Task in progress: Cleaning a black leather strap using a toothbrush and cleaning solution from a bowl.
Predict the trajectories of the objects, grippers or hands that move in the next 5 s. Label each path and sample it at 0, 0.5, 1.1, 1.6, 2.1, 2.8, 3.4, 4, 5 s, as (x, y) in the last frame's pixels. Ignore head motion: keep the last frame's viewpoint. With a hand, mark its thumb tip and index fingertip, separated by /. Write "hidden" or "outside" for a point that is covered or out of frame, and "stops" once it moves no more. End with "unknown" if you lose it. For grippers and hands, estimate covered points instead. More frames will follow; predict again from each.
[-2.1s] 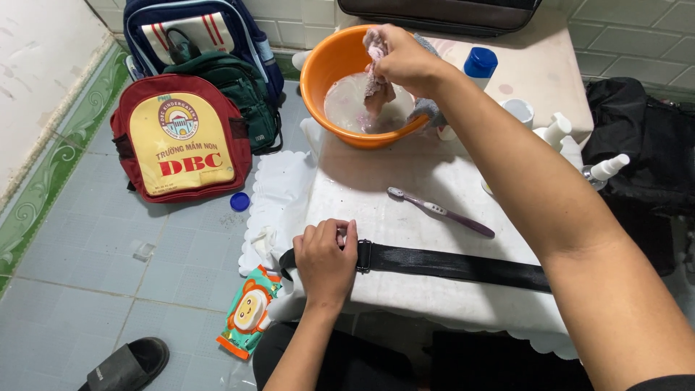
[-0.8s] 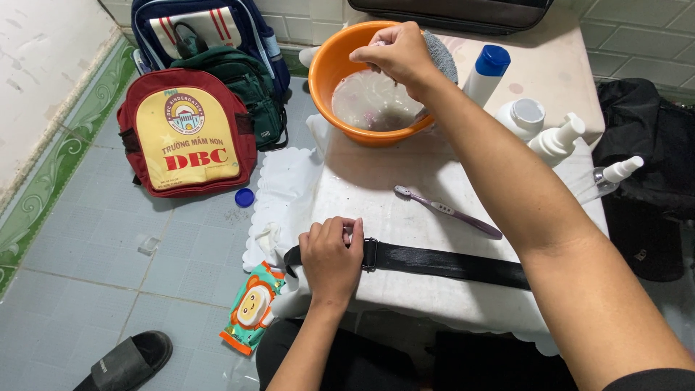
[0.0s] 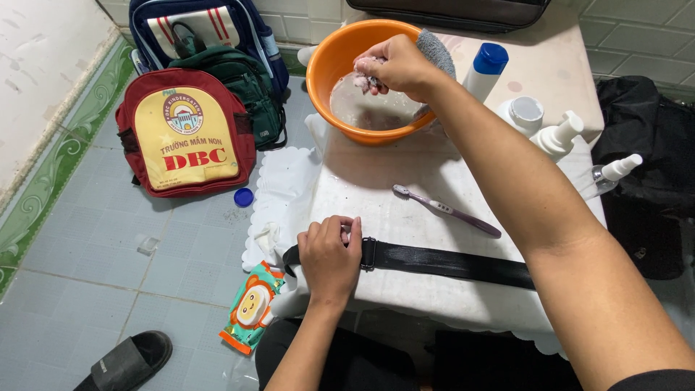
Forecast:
small pale pink cloth: (368, 78) (376, 63) (377, 70) (377, 77) (377, 69) (368, 68) (370, 66) (368, 54) (354, 16)
right hand: (358, 68)/(357, 70) (347, 84)/(371, 82) (367, 76)/(365, 75) (353, 92)/(379, 85) (354, 61)/(387, 96) (353, 67)/(376, 91) (375, 73)/(372, 79) (361, 49)/(377, 76) (354, 24)/(354, 35)

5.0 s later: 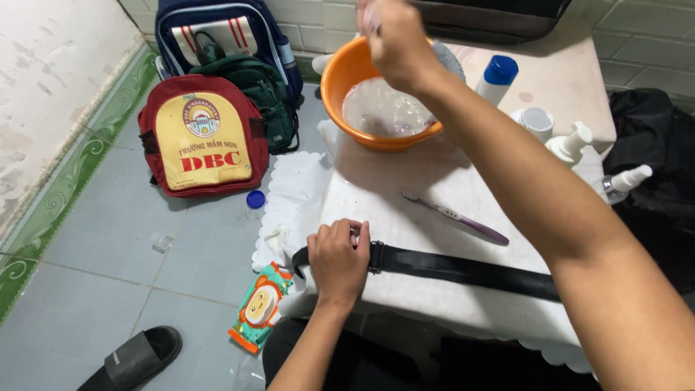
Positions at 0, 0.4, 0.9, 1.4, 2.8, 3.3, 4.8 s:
small pale pink cloth: (371, 20) (397, 56) (406, 114) (414, 264) (469, 282) (420, 276) (454, 273)
black leather strap: (458, 269) (461, 270) (458, 275) (477, 283) (451, 273) (483, 283) (442, 269)
left hand: (363, 223)/(359, 230) (363, 224)/(359, 231) (364, 228)/(358, 235) (363, 228)/(356, 235) (362, 230)/(355, 237) (366, 231)/(358, 238) (385, 240)/(374, 246)
right hand: (371, 28)/(371, 38) (404, 50)/(393, 46) (424, 123)/(410, 95) (420, 262)/(417, 257) (466, 280)/(464, 274) (435, 276)/(417, 266) (456, 283)/(445, 271)

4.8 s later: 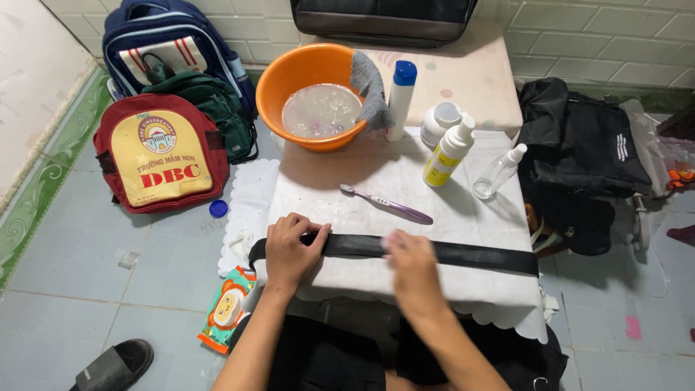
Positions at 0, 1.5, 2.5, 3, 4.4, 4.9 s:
small pale pink cloth: (389, 248) (460, 252) (454, 251) (407, 250) (368, 248) (508, 260)
black leather strap: (380, 247) (400, 248) (399, 247) (395, 248) (409, 250) (399, 250)
right hand: (391, 256)/(381, 247) (464, 260)/(453, 244) (456, 259)/(447, 253) (426, 268)/(403, 252) (379, 251)/(362, 247) (506, 261)/(500, 255)

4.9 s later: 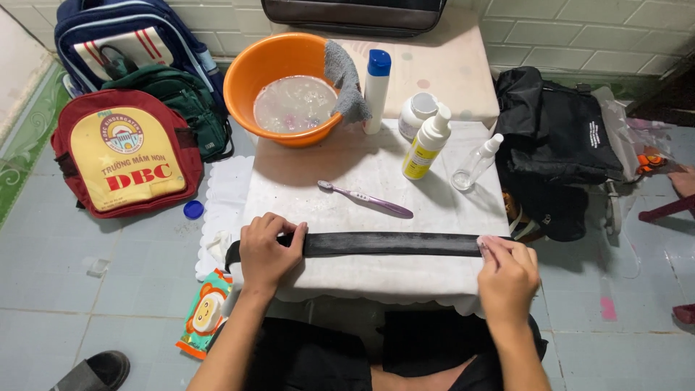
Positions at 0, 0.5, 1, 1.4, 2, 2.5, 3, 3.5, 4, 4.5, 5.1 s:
small pale pink cloth: (486, 248) (315, 240) (465, 243) (320, 245) (373, 238) (497, 248) (308, 239) (504, 245) (308, 248) (293, 248) (484, 251)
black leather strap: (380, 243) (381, 241) (377, 242) (379, 243) (365, 242) (376, 242) (376, 242) (376, 240) (376, 242) (372, 240) (360, 242)
left hand: (305, 224)/(295, 235) (304, 224)/(292, 235) (298, 226)/(289, 238) (303, 225)/(291, 236) (301, 224)/(291, 235) (301, 224)/(291, 236) (299, 223)/(289, 234) (302, 224)/(291, 235) (302, 223)/(291, 233) (290, 225)/(273, 233) (264, 223)/(252, 232)
right hand: (485, 248)/(479, 243) (323, 246)/(311, 247) (464, 250)/(456, 238) (335, 246)/(319, 246) (382, 239)/(368, 239) (491, 249)/(488, 243) (318, 244)/(308, 240) (500, 249)/(498, 243) (309, 252)/(304, 247) (295, 253)/(294, 246) (478, 250)/(477, 245)

